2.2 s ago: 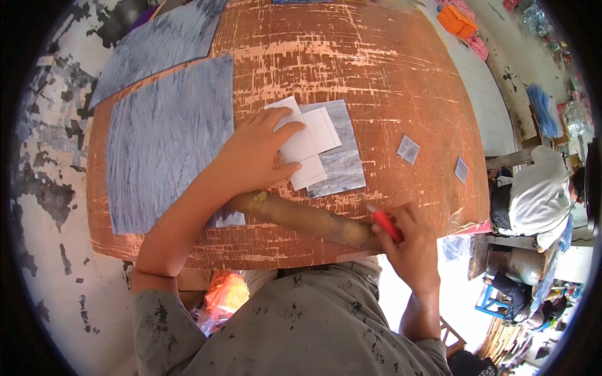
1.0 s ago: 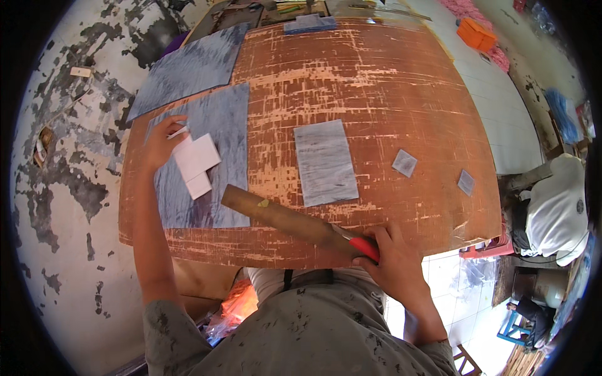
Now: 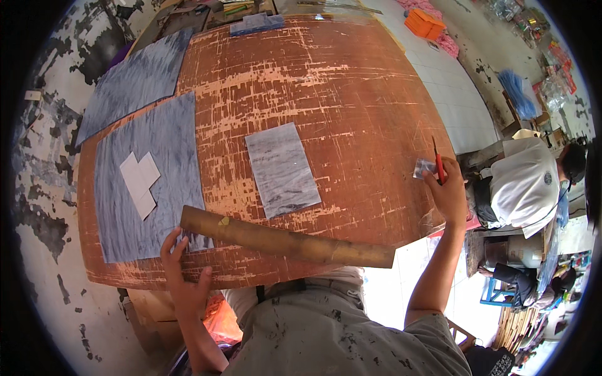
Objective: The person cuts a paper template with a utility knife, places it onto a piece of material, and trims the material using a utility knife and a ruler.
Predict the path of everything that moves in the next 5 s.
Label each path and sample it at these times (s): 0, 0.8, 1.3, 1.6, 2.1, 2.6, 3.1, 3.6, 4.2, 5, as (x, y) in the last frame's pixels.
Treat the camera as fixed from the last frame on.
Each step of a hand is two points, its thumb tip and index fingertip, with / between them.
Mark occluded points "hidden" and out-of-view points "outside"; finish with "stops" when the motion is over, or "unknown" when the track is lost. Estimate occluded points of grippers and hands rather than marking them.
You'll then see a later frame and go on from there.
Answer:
brown metal ruler: (287, 243) (287, 243) (292, 240) (290, 238) (292, 250) (291, 240) (286, 234) (290, 231) (276, 220) (273, 224)
red utility knife: (439, 166) (468, 242) (384, 259) (382, 260) (383, 280) (397, 281) (369, 280) (382, 251) (337, 263) (345, 266)
small grey marbled rectangular sheet: (283, 170) (283, 170) (283, 170) (281, 171) (264, 174) (253, 173) stops
left hand: (214, 268)/(190, 239) (214, 267)/(198, 243) (230, 231)/(225, 215) (266, 207)/(266, 144) (262, 215)/(238, 149) (241, 227)/(220, 179) (269, 253)/(270, 218) (264, 242)/(270, 211) (272, 248)/(278, 217) (274, 256)/(284, 220)
right hand: (428, 173)/(437, 163) (456, 253)/(462, 242) (368, 273)/(383, 254) (376, 268)/(382, 255) (376, 284)/(385, 270) (380, 291)/(391, 278) (352, 289)/(365, 274) (368, 255)/(380, 243) (331, 267)/(332, 233) (336, 272)/(336, 236)

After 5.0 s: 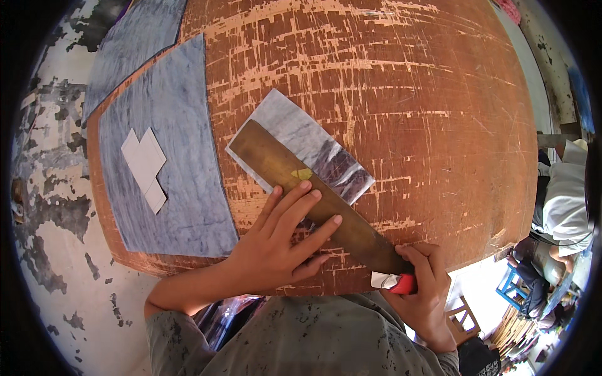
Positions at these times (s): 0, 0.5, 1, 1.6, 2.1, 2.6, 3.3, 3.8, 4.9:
red utility knife: (401, 283) (400, 287) (399, 289) (412, 281) (367, 222) (371, 217) (365, 213) (391, 238) (365, 211)
right hand: (388, 282)/(400, 248) (391, 286)/(400, 250) (388, 285)/(401, 252) (392, 285)/(407, 250) (363, 240)/(371, 222) (371, 234)/(378, 223) (367, 232)/(381, 226) (389, 255)/(405, 251) (369, 233)/(384, 226)

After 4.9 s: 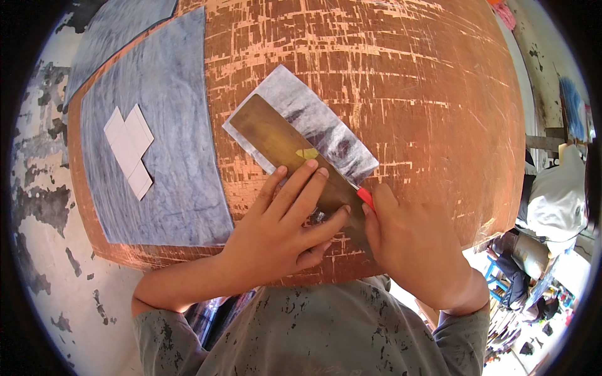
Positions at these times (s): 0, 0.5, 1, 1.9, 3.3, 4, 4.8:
red utility knife: (365, 196) (388, 221) (368, 200) (368, 199) (369, 196) (374, 208) (366, 198)
left hand: (321, 245)/(342, 213) (322, 243)/(343, 211) (304, 231)/(340, 211) (309, 228)/(338, 213) unknown
right hand: (369, 218)/(383, 211) (389, 238)/(403, 238) (367, 216)/(383, 212) (366, 216)/(382, 212) (369, 213)/(382, 210) (376, 228)/(390, 226) (365, 214)/(381, 213)

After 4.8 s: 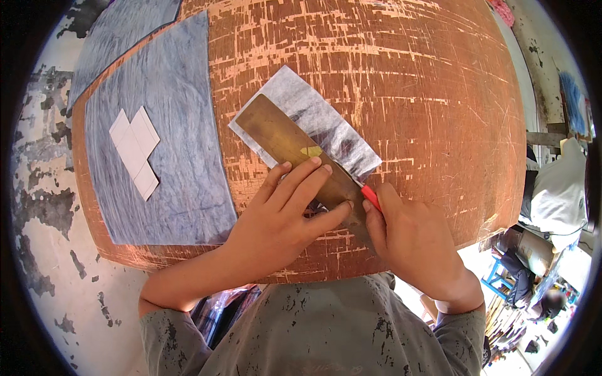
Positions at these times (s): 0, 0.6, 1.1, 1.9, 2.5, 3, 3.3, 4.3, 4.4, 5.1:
brown metal ruler: (325, 180) (323, 179) (323, 179) (324, 179) (324, 180) (327, 185) (323, 225) (316, 224) stops
red utility knife: (370, 195) (366, 195) (389, 216) (370, 195) (369, 196) (419, 192) (389, 153) (381, 181) stops
right hand: (368, 210)/(384, 209) (367, 212)/(385, 211) (389, 232)/(404, 232) (368, 210)/(384, 206) (372, 215)/(389, 213) (395, 205)/(409, 203) (370, 171)/(392, 156) (375, 189)/(387, 189) stops

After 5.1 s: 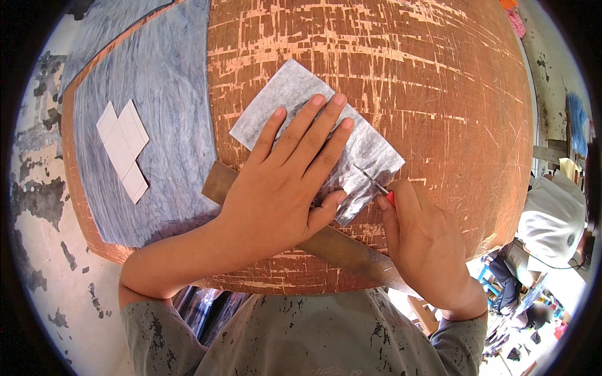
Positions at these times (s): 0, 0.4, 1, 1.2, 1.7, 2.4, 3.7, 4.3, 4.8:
right hand: (383, 206)/(398, 207) (384, 205)/(398, 207) (384, 204)/(398, 206) (395, 211)/(400, 206) (392, 212)/(402, 209) (395, 217)/(406, 216) (392, 210)/(403, 205) (382, 203)/(395, 201) (382, 203)/(394, 200)

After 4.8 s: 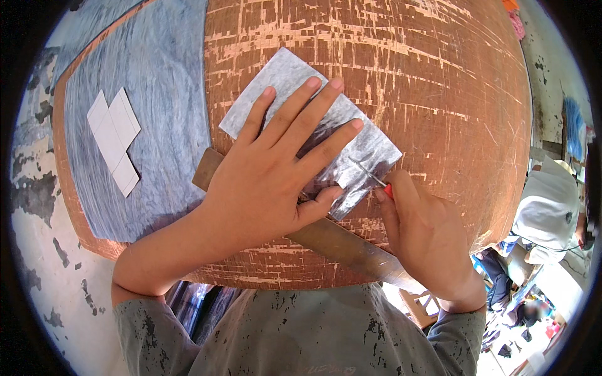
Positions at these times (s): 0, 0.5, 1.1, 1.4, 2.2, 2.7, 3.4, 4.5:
red utility knife: (388, 190) (388, 189) (381, 185) (381, 185) (386, 189) (395, 198) (425, 199) (391, 253)
right hand: (382, 198)/(393, 194) (382, 197)/(391, 190) (381, 199)/(398, 196) (387, 219)/(398, 197) (387, 201)/(399, 199) (396, 209)/(405, 208) (412, 204)/(426, 202) (359, 277)/(383, 234)

